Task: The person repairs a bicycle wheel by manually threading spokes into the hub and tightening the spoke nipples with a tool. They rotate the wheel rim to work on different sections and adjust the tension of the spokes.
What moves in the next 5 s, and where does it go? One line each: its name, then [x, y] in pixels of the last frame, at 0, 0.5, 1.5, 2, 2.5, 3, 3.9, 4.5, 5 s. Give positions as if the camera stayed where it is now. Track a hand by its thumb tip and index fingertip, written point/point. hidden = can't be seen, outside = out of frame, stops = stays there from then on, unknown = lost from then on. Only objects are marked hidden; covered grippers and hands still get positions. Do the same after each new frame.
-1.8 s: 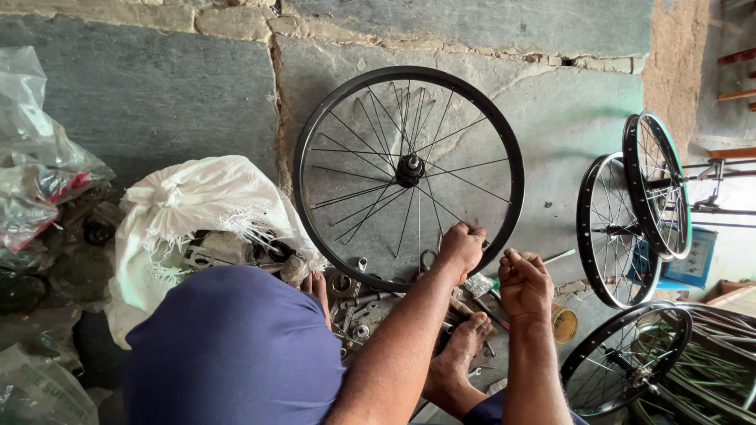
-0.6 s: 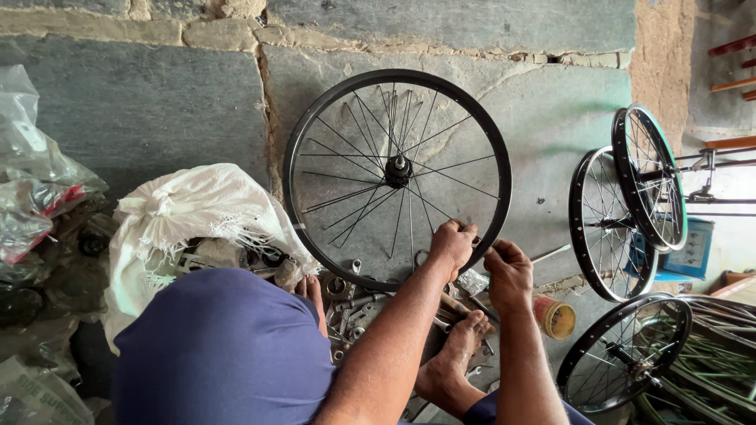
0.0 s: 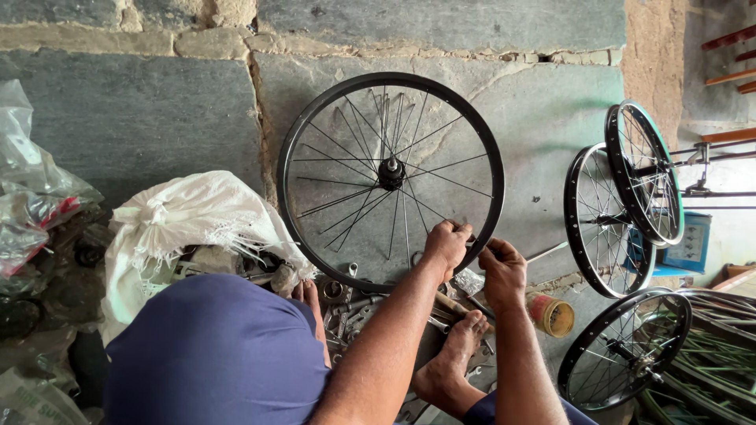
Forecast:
left hand: [470, 225]/[469, 232] [475, 236]/[477, 234] [463, 231]/[466, 239] [476, 226]/[476, 239] [471, 227]/[467, 241] [467, 225]/[457, 237] [428, 228]/[405, 209] [458, 229]/[452, 226] [455, 222]/[451, 220]
right hand: [480, 248]/[481, 241] [478, 249]/[478, 242] [661, 250]/[596, 233] [477, 258]/[475, 250] [474, 245]/[472, 244] [478, 240]/[470, 237] [476, 225]/[473, 223] [486, 250]/[485, 242] [472, 245]/[474, 238]

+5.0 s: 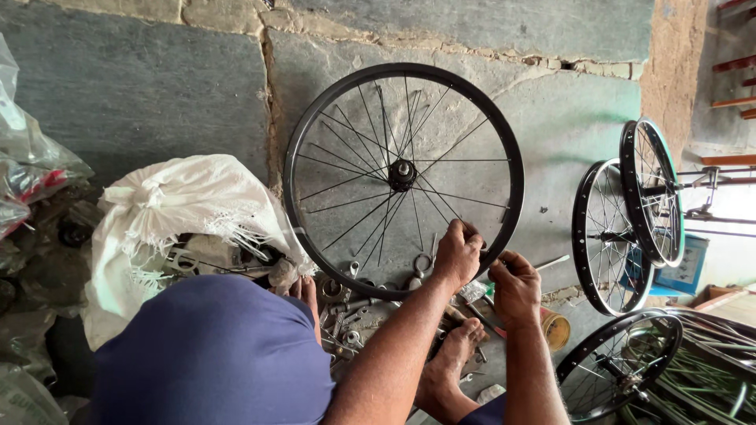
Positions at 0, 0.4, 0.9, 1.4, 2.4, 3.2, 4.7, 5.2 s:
black bicycle wheel with partly laced spokes: [403, 181] [400, 182] [399, 184] [404, 187] [402, 186] [394, 198] [377, 220] [374, 219]
left hand: [478, 235]/[473, 233] [475, 237]/[471, 235] [476, 239]/[472, 236] [484, 251]/[477, 241] [488, 244]/[465, 242] [471, 247]/[461, 242] [260, 165]/[251, 143] [258, 165]/[245, 152]
right hand: [493, 261]/[495, 253] [487, 262]/[489, 254] [488, 263]/[492, 254] [491, 266]/[497, 257] [474, 260]/[475, 249] [473, 259]/[473, 247] [466, 261]/[449, 265] [464, 257]/[448, 259]

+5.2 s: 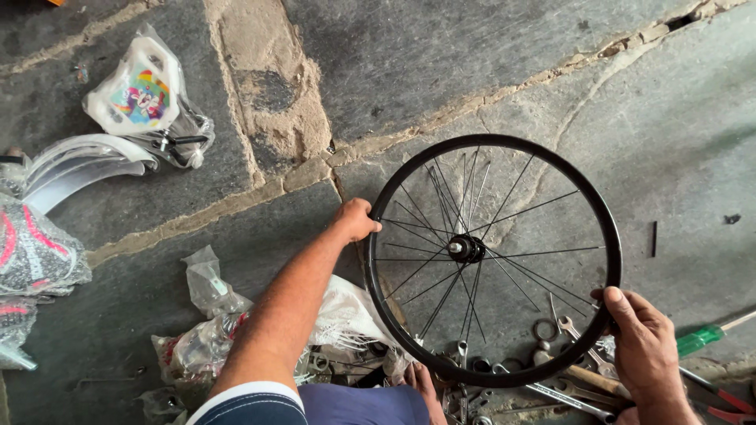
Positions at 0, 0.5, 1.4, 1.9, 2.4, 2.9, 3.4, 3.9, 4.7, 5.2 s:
left hand: [379, 228]/[370, 220] [375, 228]/[360, 231] [369, 244]/[366, 243] [386, 197]/[385, 182] [391, 196]/[386, 185] [389, 188]/[389, 172] [410, 167]/[415, 161] [440, 145]/[444, 144] [467, 138]/[473, 137] [520, 137]/[522, 146]

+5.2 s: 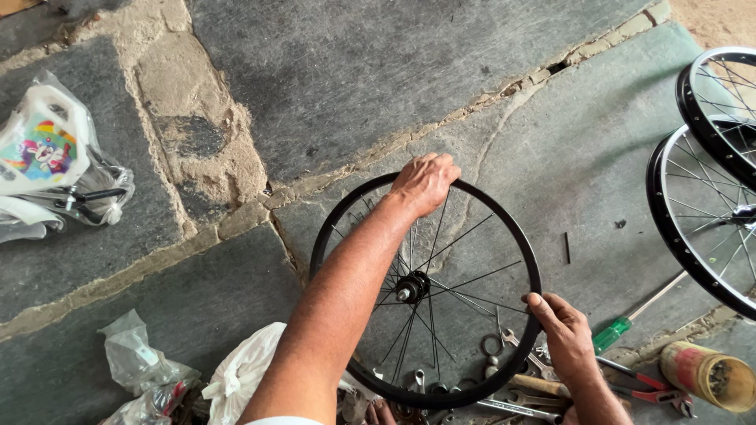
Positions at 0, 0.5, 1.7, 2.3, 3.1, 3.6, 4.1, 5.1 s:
black bicycle wheel with partly laced spokes: [423, 289] [415, 279] [415, 266] [419, 271] [417, 261] stops
left hand: [442, 174]/[444, 182] [506, 257]/[516, 251] [519, 296]/[510, 288] [404, 303]/[395, 299] [451, 281]/[450, 280] [433, 261]/[435, 262] [470, 288]/[470, 289] [461, 292]/[430, 270]
right hand: [535, 299]/[525, 302] [544, 314]/[537, 299] [526, 335]/[522, 324] [532, 317]/[530, 310] [517, 325]/[514, 322] [519, 324]/[516, 323] [524, 318]/[521, 316] [513, 326]/[514, 322]

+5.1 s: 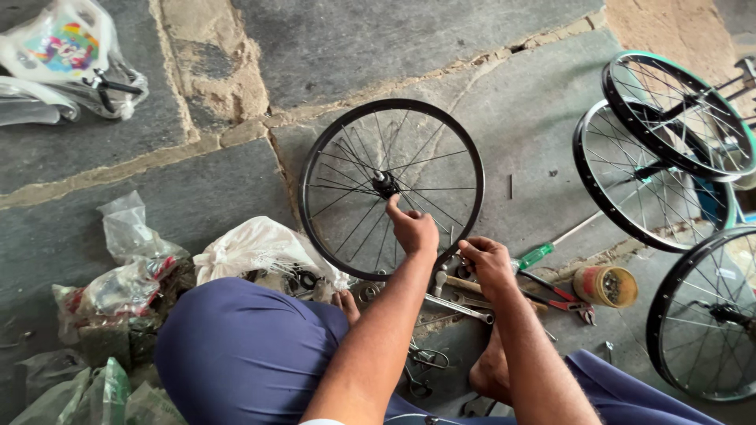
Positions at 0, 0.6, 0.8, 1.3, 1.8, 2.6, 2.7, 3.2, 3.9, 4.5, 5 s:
left hand: [422, 217]/[399, 199] [432, 239]/[421, 244] [435, 234]/[430, 245] [456, 229]/[456, 238] [457, 224]/[457, 236] [463, 232]/[462, 234] stops
right hand: [460, 243]/[461, 244] [464, 241]/[463, 243] [467, 238]/[470, 242] [475, 242]/[477, 236] [471, 244]/[472, 239] [473, 243]/[473, 236] [471, 242]/[472, 235] [471, 243]/[472, 235] [470, 243]/[470, 236] [492, 240]/[492, 233] [482, 248]/[481, 241]

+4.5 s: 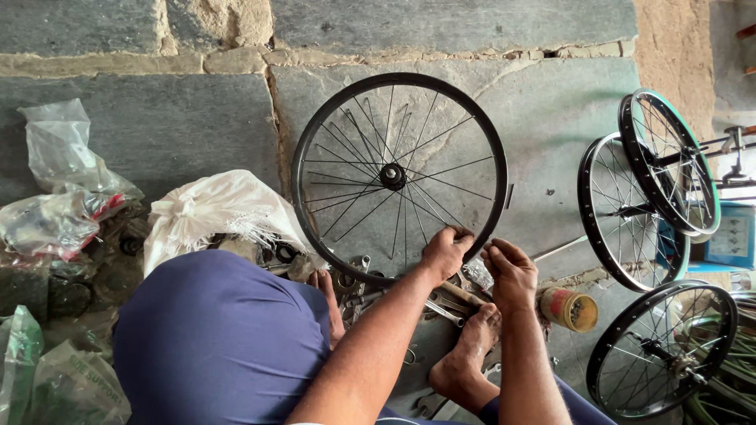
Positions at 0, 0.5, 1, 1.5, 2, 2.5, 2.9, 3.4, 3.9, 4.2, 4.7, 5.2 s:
left hand: [474, 235]/[472, 236] [476, 236]/[467, 240] [474, 236]/[464, 245] [473, 234]/[457, 245] [447, 249]/[442, 246] [458, 227]/[458, 223] [458, 227]/[458, 223] [458, 230]/[457, 225] [463, 227]/[454, 218] [462, 227]/[449, 219] [471, 223]/[461, 223] [463, 231]/[461, 227]
right hand: [495, 249]/[495, 241] [483, 255]/[482, 247] [485, 255]/[483, 249] [485, 246]/[482, 240] [492, 236]/[492, 232] [479, 243]/[477, 237] [471, 242]/[472, 236] [470, 243]/[472, 238] [469, 244]/[470, 236] [467, 245]/[469, 237] [467, 246]/[468, 237] [477, 247]/[477, 237]

